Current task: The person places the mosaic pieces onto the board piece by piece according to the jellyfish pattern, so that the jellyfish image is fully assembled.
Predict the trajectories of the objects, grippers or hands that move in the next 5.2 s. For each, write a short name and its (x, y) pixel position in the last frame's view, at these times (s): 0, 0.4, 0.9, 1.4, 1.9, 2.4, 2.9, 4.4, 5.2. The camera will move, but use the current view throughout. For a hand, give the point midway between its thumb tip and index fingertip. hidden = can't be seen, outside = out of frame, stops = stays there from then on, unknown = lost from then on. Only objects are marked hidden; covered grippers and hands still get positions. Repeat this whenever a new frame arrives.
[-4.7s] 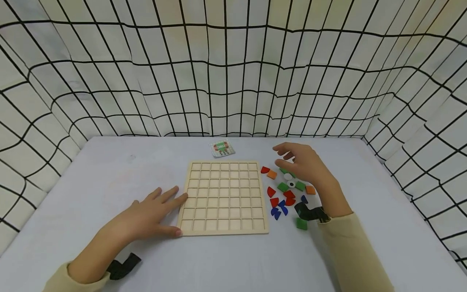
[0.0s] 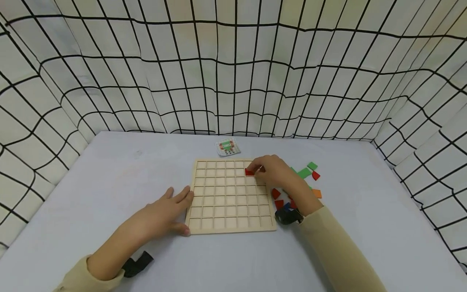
green square tile: (312, 166) (312, 166) (312, 166) (312, 166) (312, 170) (312, 170) (308, 167) (254, 167) (241, 172)
right hand: (244, 172) (275, 161) (303, 161) (303, 164) (302, 168) (301, 168) (297, 164) (245, 165) (231, 172)

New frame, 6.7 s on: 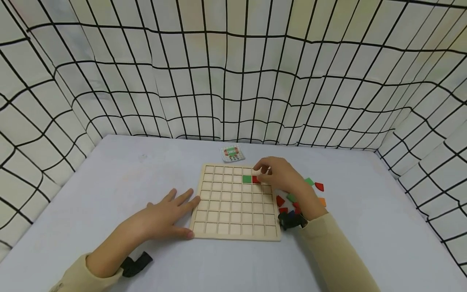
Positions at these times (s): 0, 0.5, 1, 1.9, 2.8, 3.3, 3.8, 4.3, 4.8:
green square tile: (295, 179) (295, 179) (295, 179) (293, 180) (272, 175) (249, 179) (238, 178) stops
right hand: (247, 173) (278, 166) (284, 174) (283, 180) (263, 174) (241, 177) (231, 176) stops

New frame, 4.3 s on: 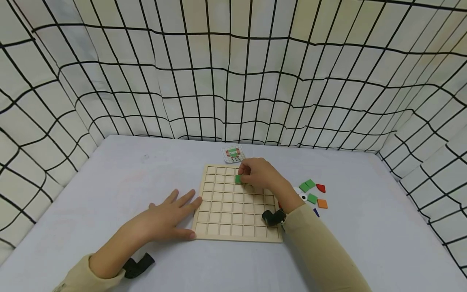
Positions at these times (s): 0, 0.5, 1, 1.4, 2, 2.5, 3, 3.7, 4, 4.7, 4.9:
green square tile: (309, 183) (309, 183) (309, 183) (309, 183) (309, 183) (309, 183) (312, 185) (312, 182) (307, 177) (280, 176) (267, 176)
right hand: (231, 176) (231, 178) (242, 175) (271, 173) (300, 175) (300, 184) (302, 185) (304, 182) (298, 178) (271, 174) (259, 174)

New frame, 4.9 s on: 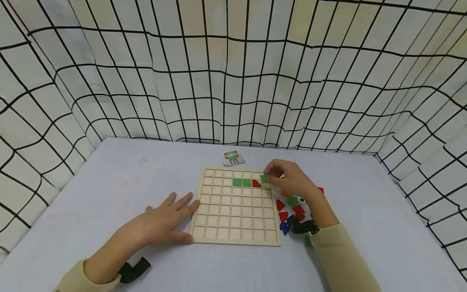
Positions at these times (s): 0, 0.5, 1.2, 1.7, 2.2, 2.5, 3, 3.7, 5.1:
green square tile: (265, 178) (244, 181) (230, 181) stops
right hand: (257, 177) (236, 179) (222, 178) (219, 180) (220, 182) (227, 181) (256, 179) (298, 178) (305, 188)

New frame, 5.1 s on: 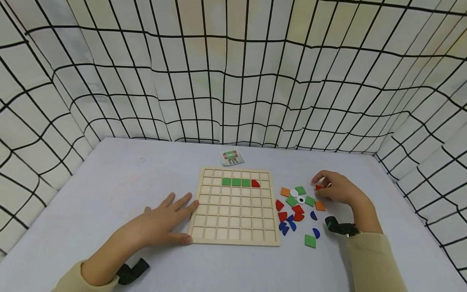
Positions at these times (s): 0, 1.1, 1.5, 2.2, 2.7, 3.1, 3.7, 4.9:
red quarter-circle piece: (320, 187) (287, 178) (262, 182) (230, 182) (215, 183) stops
right hand: (304, 188) (274, 180) (253, 181) (221, 182) (206, 180) (207, 180) (205, 182) (240, 174)

